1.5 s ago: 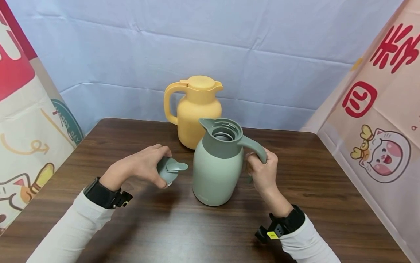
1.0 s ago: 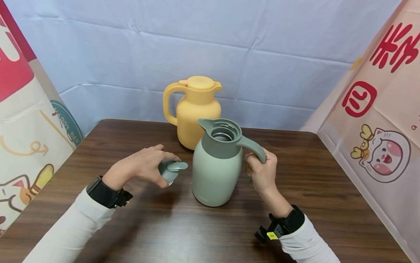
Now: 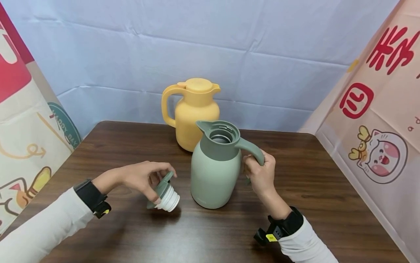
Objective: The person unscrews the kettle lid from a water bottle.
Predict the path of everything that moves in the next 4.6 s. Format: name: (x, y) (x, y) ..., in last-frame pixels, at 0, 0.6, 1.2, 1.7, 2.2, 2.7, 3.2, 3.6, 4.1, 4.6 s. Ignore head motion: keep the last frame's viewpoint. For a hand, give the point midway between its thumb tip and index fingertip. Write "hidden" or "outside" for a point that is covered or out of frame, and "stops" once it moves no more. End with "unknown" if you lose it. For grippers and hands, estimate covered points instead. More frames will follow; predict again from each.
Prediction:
green and white kettle lid: (165, 195) (165, 191) (166, 185) (165, 186) (164, 186) (162, 194) (160, 196) (160, 196) (162, 197) (177, 185)
green thermos kettle: (216, 167) (216, 167) (216, 167) (216, 167) (217, 167) (216, 167) (216, 167) (216, 167) (216, 167) (233, 163)
left hand: (172, 189) (162, 187) (161, 187) (162, 191) (160, 192) (159, 198) (163, 198) (164, 199) (163, 198) (179, 188)
right hand: (255, 161) (256, 161) (256, 160) (256, 160) (256, 161) (256, 161) (256, 161) (255, 161) (256, 161) (276, 155)

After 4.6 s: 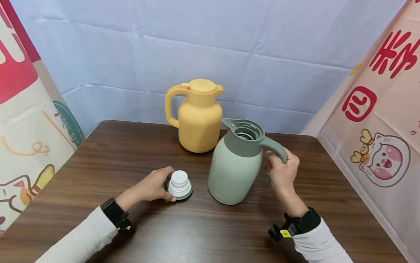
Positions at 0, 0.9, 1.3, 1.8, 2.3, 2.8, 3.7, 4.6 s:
green and white kettle lid: (179, 185) (206, 169) (214, 163) (229, 156) (234, 148) (237, 144) stops
green thermos kettle: (236, 164) (249, 156) (263, 147) (272, 137) (274, 134) stops
left hand: (181, 188) (208, 170) (215, 165) (228, 162) (234, 155) (240, 150) (232, 151) (212, 150)
right hand: (279, 157) (291, 150) (304, 144) (312, 138) (311, 133) (308, 128) (307, 134) (288, 159)

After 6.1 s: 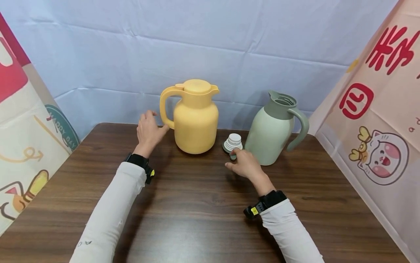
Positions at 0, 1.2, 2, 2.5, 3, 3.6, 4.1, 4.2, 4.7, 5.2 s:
yellow thermos kettle: (196, 122) (194, 121) (195, 128) (196, 136) (199, 144) (202, 156) (207, 167) (209, 169) stops
yellow kettle lid: (196, 85) (195, 86) (196, 91) (197, 98) (200, 106) (205, 116) (211, 126) (214, 129) stops
left hand: (167, 119) (174, 123) (174, 129) (173, 137) (172, 146) (173, 159) (174, 168) (175, 170) (179, 169) (181, 169)
right hand: (233, 159) (219, 158) (218, 164) (221, 170) (225, 179) (230, 188) (238, 192) (241, 192) (245, 189) (253, 162)

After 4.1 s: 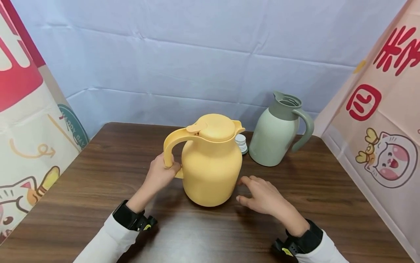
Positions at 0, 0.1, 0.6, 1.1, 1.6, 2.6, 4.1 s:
left hand: (179, 167) (180, 168) (184, 168) (186, 168) (185, 166) (185, 168) (187, 172)
right hand: (242, 192) (245, 192) (249, 188) (257, 161) (251, 140) (218, 129) (208, 129)

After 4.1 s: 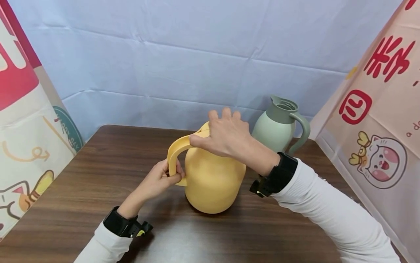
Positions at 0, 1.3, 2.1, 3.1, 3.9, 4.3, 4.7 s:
right hand: (209, 131) (204, 134) (204, 136) (206, 133) (202, 138) (205, 139) (216, 147)

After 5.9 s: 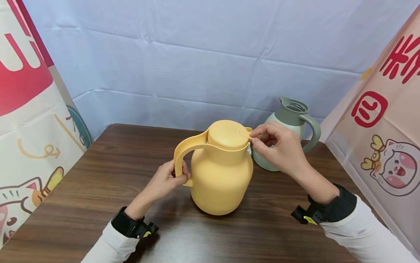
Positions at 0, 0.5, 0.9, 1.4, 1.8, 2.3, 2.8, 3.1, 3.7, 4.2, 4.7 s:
right hand: (257, 139) (253, 130) (247, 126) (234, 120) (217, 120) (207, 131) (207, 138) (211, 144) (229, 152) (251, 148) (258, 137)

